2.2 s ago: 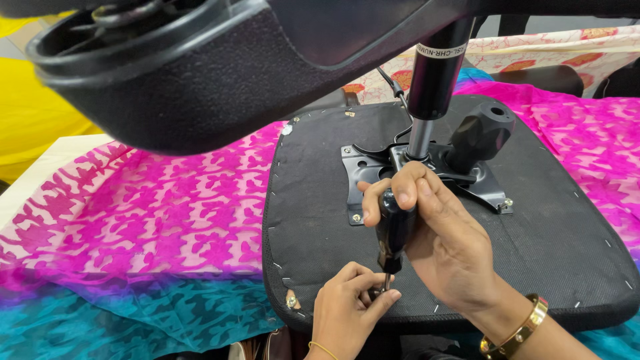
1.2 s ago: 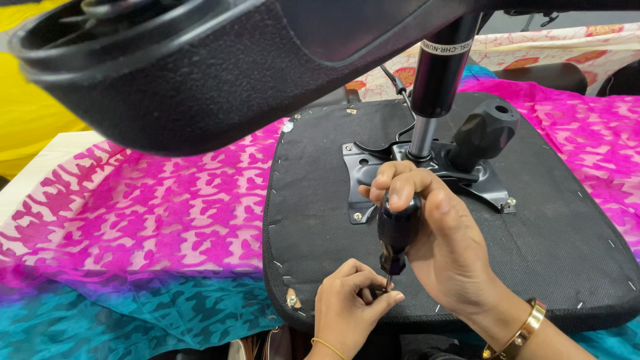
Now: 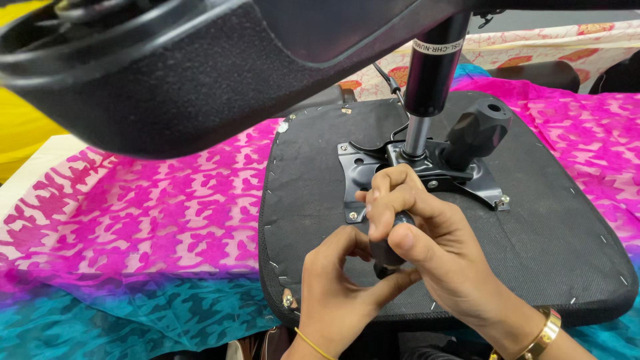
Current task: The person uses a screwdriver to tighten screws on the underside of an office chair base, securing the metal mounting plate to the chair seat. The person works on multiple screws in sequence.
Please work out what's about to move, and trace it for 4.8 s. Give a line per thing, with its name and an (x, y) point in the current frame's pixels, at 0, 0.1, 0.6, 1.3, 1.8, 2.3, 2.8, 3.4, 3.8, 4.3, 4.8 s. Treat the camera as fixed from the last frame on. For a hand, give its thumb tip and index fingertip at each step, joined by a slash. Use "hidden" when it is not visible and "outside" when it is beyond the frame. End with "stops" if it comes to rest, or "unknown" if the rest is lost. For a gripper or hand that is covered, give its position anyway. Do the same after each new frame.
black-handled screwdriver: (387, 252) (391, 249) (403, 242) (404, 238) (405, 254) (402, 240) (394, 235) (399, 241) (396, 241) (389, 245) (397, 243)
left hand: (416, 275)/(379, 257) (413, 277)/(383, 251) (404, 277)/(392, 247) (408, 284)/(396, 238) (425, 281)/(388, 258) (395, 299)/(385, 282) (399, 303)/(389, 292) (399, 299)/(395, 287) (398, 299)/(390, 287) stops
right hand: (401, 236)/(381, 241) (405, 217)/(386, 231) (437, 184)/(395, 205) (436, 184)/(400, 191) (421, 225)/(387, 213) (442, 189)/(390, 206) (426, 194)/(390, 188) (441, 195)/(395, 207) (417, 210)/(388, 195) (401, 232)/(388, 204) (417, 223)/(397, 198)

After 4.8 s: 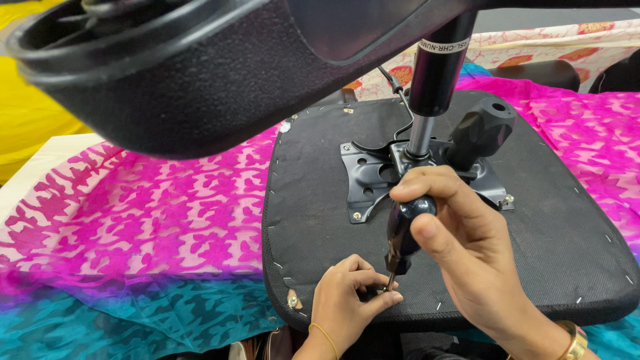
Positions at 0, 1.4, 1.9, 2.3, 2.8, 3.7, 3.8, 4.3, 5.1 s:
black-handled screwdriver: (402, 242) (410, 230) (411, 233) (415, 231) (414, 230) (417, 228) (414, 230) (412, 231) (410, 234)
right hand: (423, 222)/(402, 197) (424, 211)/(417, 190) (415, 216)/(421, 185) (447, 201)/(424, 170) (440, 210)/(416, 180) (465, 187)/(421, 176) (436, 206)/(417, 177) (435, 211)/(420, 178) (451, 203)/(423, 194)

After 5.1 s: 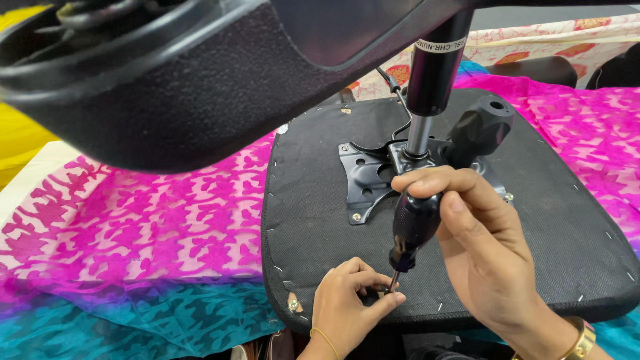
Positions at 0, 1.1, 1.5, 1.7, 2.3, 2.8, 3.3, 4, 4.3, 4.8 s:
black-handled screwdriver: (410, 234) (404, 236) (401, 238) (402, 240) (403, 239) (401, 236) (402, 238) (415, 234) (420, 227) (507, 229)
right hand: (451, 203)/(423, 194) (412, 208)/(407, 184) (426, 214)/(398, 196) (410, 227)/(401, 196) (406, 223)/(392, 190) (429, 208)/(394, 188) (415, 224)/(400, 197) (441, 206)/(419, 190) (468, 182)/(429, 179) (572, 188)/(586, 180)

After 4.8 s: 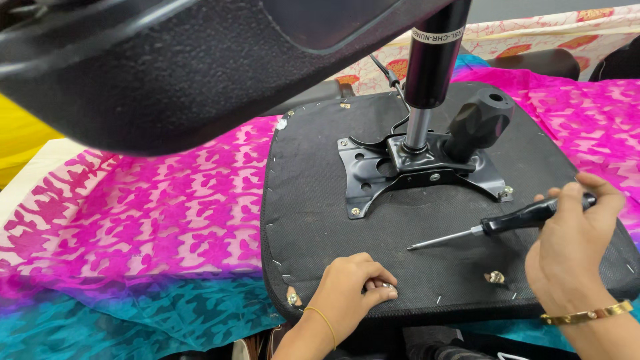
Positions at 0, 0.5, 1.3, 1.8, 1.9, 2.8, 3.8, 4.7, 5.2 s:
black-handled screwdriver: (505, 222) (451, 242) (454, 242) (453, 241) (453, 240) (450, 246) (453, 235) (417, 216) (331, 221)
black swivel chair leg base: (245, 58) (245, 58) (245, 58) (245, 58) (245, 58) outside outside (333, 19) (333, 19)
small silver screw: (292, 298) (292, 298) (292, 298) (292, 298) (292, 298) hidden hidden hidden (278, 305)
left hand: (399, 296)/(395, 285) (398, 296)/(394, 280) (400, 290)/(396, 285) (398, 288)/(393, 276) (401, 278)/(388, 263) (468, 82)/(407, 65) (455, 83)/(422, 47) (267, 268)/(258, 251) (303, 298)/(289, 276)
right hand: (570, 180)/(584, 172) (481, 222)/(483, 216) (482, 221)/(482, 219) (482, 220)/(480, 219) (482, 219)/(480, 219) (478, 226)/(477, 224) (479, 218)/(480, 216) (440, 226)/(437, 203) (338, 220)/(341, 166)

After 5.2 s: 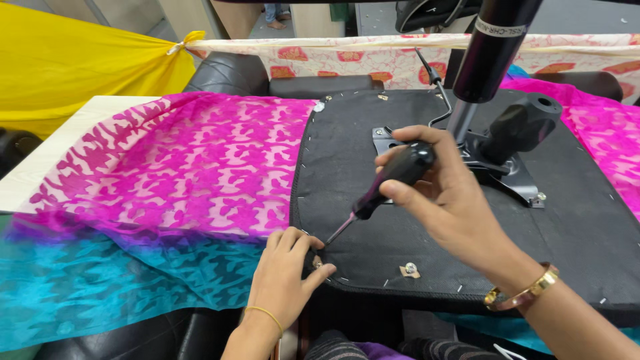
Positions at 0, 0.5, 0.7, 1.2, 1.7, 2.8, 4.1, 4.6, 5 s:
black-handled screwdriver: (380, 190) (321, 198) (317, 201) (309, 210) (306, 217) (328, 202) (296, 217) (297, 210) (294, 207)
left hand: (329, 268)/(318, 246) (328, 263)/(318, 256) (330, 265)/(317, 260) (328, 267)/(316, 262) (329, 273)/(321, 261) (335, 272)/(324, 263) (333, 274)/(323, 267) (335, 274)/(321, 272) (334, 275)/(323, 272)
right hand: (388, 190)/(397, 139) (309, 207)/(304, 151) (302, 214)/(298, 159) (295, 228)/(286, 179) (294, 237)/(285, 193) (348, 154)/(339, 178) (289, 190)/(281, 209) (300, 171)/(291, 192) (294, 162)/(285, 194)

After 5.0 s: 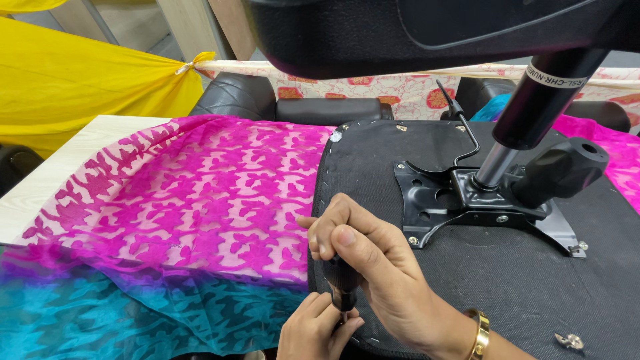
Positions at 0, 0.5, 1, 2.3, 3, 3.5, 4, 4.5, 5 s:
black-handled screwdriver: (341, 276) (340, 271) (353, 262) (355, 264) (358, 268) (360, 266) (358, 264) (356, 260) (360, 255)
left hand: (360, 321)/(347, 318) (363, 322)/(352, 313) (373, 311)/(372, 270) (370, 302)/(353, 267) (366, 309)/(348, 268) (366, 306)/(343, 272) (369, 305)/(344, 259) (366, 305)/(350, 254) (367, 294)/(352, 240)
right hand: (342, 223)/(328, 256) (349, 221)/(324, 236) (371, 209)/(343, 221) (347, 263)/(336, 243) (359, 265)/(332, 245) (351, 269)/(331, 241) (364, 270)/(340, 243) (372, 254)/(332, 228) (391, 226)/(350, 218)

